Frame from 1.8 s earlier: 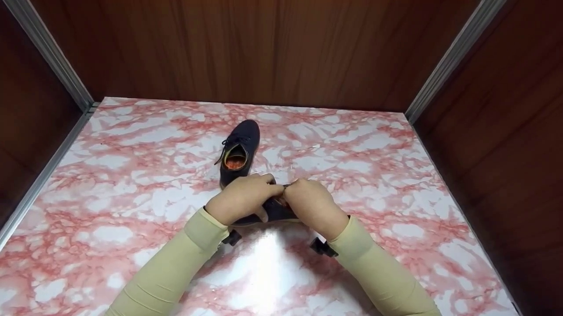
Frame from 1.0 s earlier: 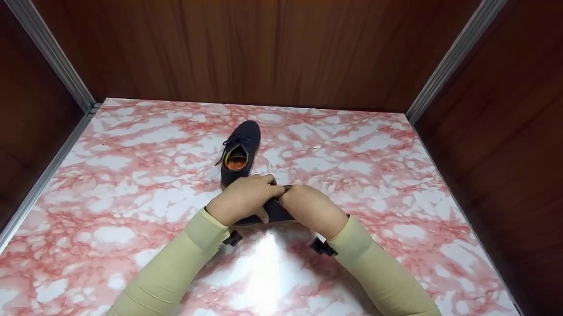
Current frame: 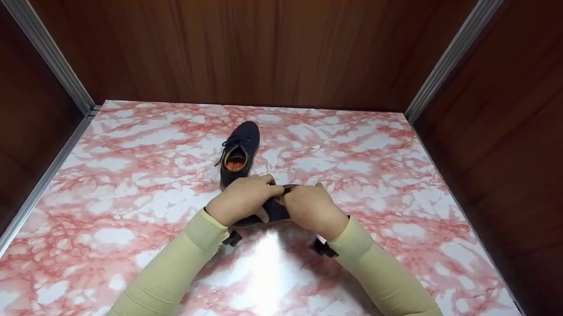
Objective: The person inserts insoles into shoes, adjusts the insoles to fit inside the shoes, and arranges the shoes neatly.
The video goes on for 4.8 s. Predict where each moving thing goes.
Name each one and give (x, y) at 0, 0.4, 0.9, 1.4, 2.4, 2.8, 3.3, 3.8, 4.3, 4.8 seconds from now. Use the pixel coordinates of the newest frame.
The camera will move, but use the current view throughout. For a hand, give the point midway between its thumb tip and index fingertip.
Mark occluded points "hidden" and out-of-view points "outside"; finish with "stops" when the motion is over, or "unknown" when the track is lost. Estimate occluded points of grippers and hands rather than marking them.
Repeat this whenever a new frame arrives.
left hand: (276, 210) (277, 210) (276, 210) (277, 209) (276, 210) (275, 210) (278, 208) (277, 208) (269, 203) (252, 182)
right hand: (298, 205) (300, 205) (297, 205) (295, 203) (296, 206) (294, 206) (286, 188) (282, 199) (280, 204) (278, 206)

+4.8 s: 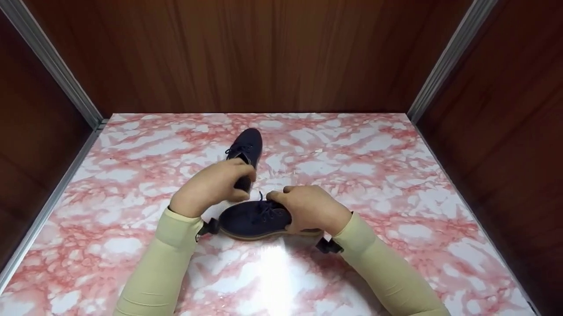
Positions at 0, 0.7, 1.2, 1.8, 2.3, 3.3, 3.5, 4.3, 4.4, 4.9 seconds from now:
navy lace-up shoe: (269, 219) (279, 201) (284, 194) (301, 166) (304, 169) (305, 176) stops
left hand: (255, 188) (241, 178) (236, 174) (235, 174) (235, 175) (237, 178) stops
right hand: (282, 211) (290, 195) (297, 187) (314, 159) (318, 157) (315, 163) (312, 164) (305, 185) (306, 190) (306, 190)

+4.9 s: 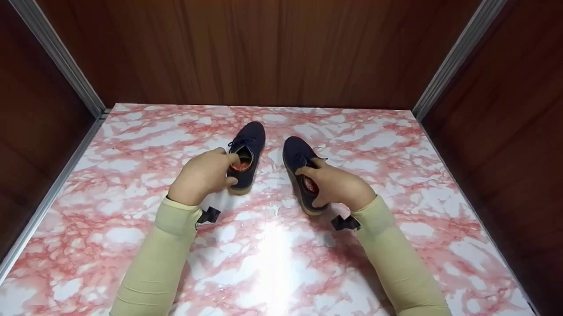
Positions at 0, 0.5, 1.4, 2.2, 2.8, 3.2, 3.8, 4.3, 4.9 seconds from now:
navy lace-up shoe: (304, 173) (297, 166) (291, 164) (291, 165) (291, 165) stops
navy lace-up shoe: (245, 156) (245, 156) (245, 156) (246, 156) (245, 164) (254, 165) (258, 166) stops
orange patterned insole: (310, 184) (299, 179) (291, 176) (292, 172) (292, 172) (294, 174) (294, 175) (289, 178) (289, 179)
left hand: (242, 172) (244, 172) (250, 168) (260, 167) (264, 178) (274, 178) (270, 176) (272, 188) (261, 181)
right hand: (309, 185) (296, 177) (288, 173) (297, 157) (303, 160) (298, 172) (297, 176) (297, 189) (297, 186)

